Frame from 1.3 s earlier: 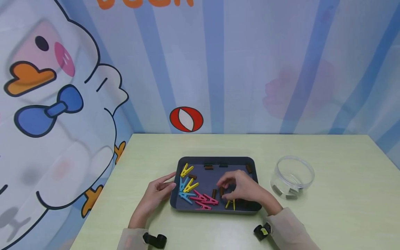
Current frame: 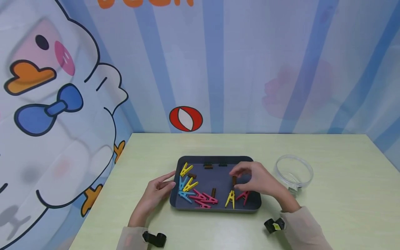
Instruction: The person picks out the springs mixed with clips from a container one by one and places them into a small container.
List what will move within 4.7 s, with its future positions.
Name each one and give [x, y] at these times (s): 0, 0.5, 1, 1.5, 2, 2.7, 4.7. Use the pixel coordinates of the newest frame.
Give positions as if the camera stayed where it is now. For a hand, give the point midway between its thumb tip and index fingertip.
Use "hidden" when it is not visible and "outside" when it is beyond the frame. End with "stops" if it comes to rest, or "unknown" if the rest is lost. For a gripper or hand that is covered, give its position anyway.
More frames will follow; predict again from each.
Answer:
brown coil spring: [234, 181] [241, 178] [252, 173] [262, 170] [279, 164] [289, 164] [287, 187]
right hand: [229, 177] [235, 174] [245, 170] [256, 166] [271, 161] [278, 161] [255, 163]

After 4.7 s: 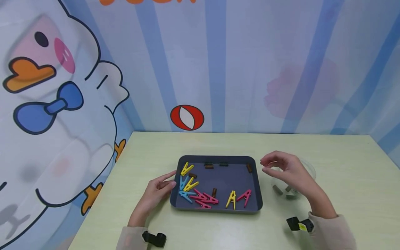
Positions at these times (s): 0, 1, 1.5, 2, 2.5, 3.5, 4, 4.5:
right hand: [257, 163] [236, 175] [231, 176] [224, 175] [220, 176] [213, 181] [212, 184] [211, 185]

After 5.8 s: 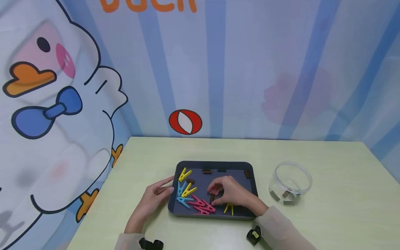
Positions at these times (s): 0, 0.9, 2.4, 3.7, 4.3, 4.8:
brown coil spring: [212, 198] [214, 197] [220, 188] [231, 182] [236, 179] [241, 175]
right hand: [209, 193] [210, 192] [215, 183] [226, 178] [230, 175] [236, 172]

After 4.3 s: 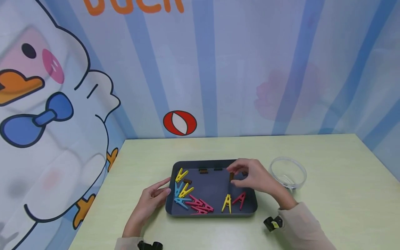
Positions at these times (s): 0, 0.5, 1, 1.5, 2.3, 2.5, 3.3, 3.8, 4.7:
brown coil spring: [232, 176] [237, 173] [243, 170] [253, 167] [268, 166] [269, 165] [280, 166] [279, 166] [275, 173]
right hand: [227, 173] [232, 169] [237, 166] [246, 164] [261, 163] [262, 162] [270, 162] [270, 162] [267, 160]

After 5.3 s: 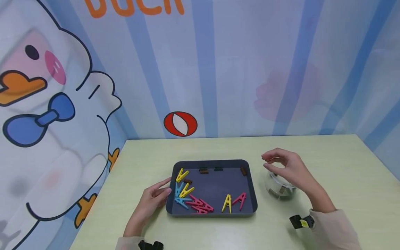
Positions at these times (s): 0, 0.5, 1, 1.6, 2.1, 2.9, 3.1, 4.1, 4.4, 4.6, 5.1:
right hand: [258, 159] [247, 159] [237, 162] [230, 161] [226, 160] [221, 157] [220, 156] [211, 156] [208, 157] [207, 158] [208, 163]

